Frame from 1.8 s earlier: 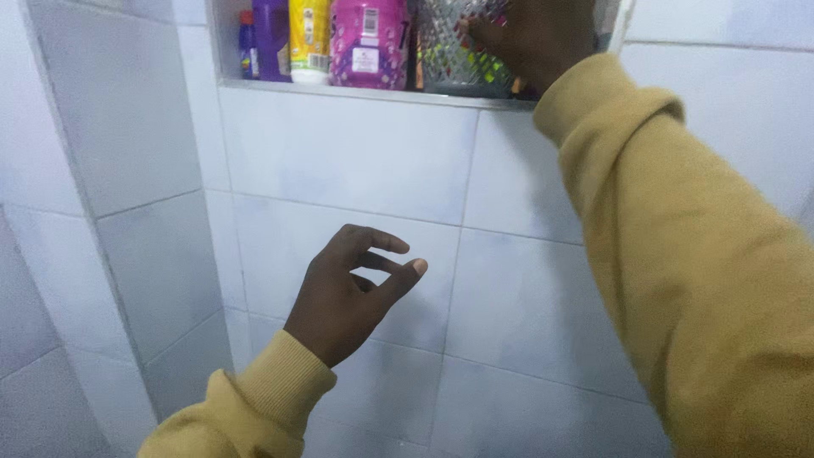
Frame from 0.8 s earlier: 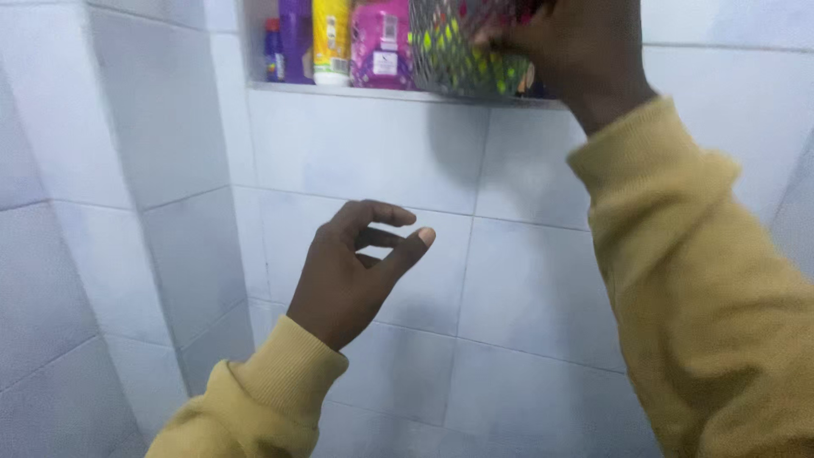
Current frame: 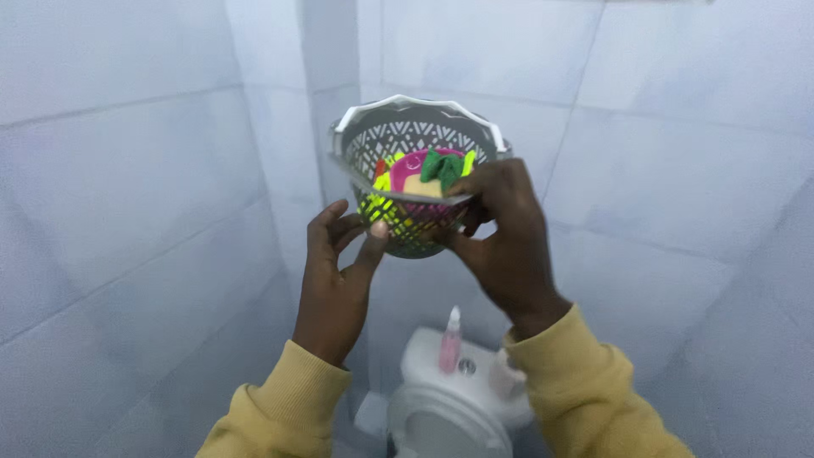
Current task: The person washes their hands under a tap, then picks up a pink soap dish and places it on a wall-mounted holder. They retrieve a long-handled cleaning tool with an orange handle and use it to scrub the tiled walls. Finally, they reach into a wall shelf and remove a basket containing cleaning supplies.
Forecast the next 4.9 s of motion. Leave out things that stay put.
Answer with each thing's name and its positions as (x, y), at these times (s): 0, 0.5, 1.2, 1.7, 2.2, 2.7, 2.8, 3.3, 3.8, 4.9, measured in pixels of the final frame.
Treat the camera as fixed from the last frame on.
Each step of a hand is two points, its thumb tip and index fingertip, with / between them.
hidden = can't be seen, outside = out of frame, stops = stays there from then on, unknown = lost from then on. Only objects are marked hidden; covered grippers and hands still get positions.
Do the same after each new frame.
gray perforated plastic basket: (417, 172) (353, 264) (297, 385) (298, 406) (304, 408) (309, 404) (311, 399) (326, 405) (316, 413) (323, 421)
pink oval soap dish: (426, 174) (364, 278) (311, 399) (305, 417) (311, 420) (314, 417) (316, 413) (306, 446) (323, 418) (334, 411)
green scouring pad: (441, 169) (376, 265) (318, 378) (315, 390) (320, 391) (322, 390) (325, 379) (328, 387) (331, 395) (342, 402)
left hand: (380, 228)/(347, 205) (267, 314)/(304, 287) (244, 443)/(251, 404) outside/(238, 424) outside/(241, 425) outside/(244, 416) outside/(248, 415) outside/(256, 430) outside/(261, 443) outside
right hand: (428, 228)/(455, 187) (368, 343)/(382, 310) (348, 425)/(366, 392) (341, 400)/(351, 365) (347, 405)/(358, 373) (333, 403)/(352, 359) (313, 409)/(322, 369) outside/(268, 401) outside/(286, 457) outside

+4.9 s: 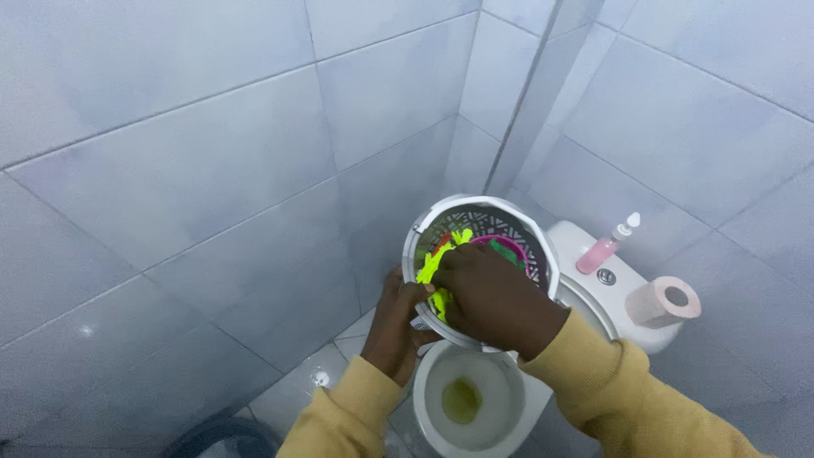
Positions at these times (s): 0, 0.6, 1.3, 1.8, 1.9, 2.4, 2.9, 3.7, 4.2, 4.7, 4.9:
gray perforated plastic basket: (481, 261) (457, 253) (448, 272) (442, 266) (441, 268) (438, 272) (433, 273) (446, 277) stops
pink oval soap dish: (493, 257) (460, 264) (450, 290) (437, 277) (438, 277) (450, 264) (461, 253) (449, 286) stops
green scouring pad: (505, 253) (468, 245) (457, 273) (444, 260) (445, 260) (457, 248) (467, 237) (448, 277) (458, 255) (478, 242) (485, 233)
left hand: (426, 288)/(420, 268) (425, 283)/(395, 255) (422, 293)/(392, 283) (417, 296)/(386, 285) (417, 296)/(383, 286) (408, 292)/(380, 291) (400, 299)/(383, 288) (410, 299)/(390, 289) stops
right hand: (441, 305)/(435, 286) (457, 276)/(476, 228) (452, 295)/(478, 267) (448, 286)/(471, 251) (448, 284)/(467, 262) (467, 263)/(482, 240) (486, 249)/(488, 228) (467, 275)/(462, 255) (478, 253)/(471, 240) (483, 236)/(483, 235) (491, 231)/(490, 233)

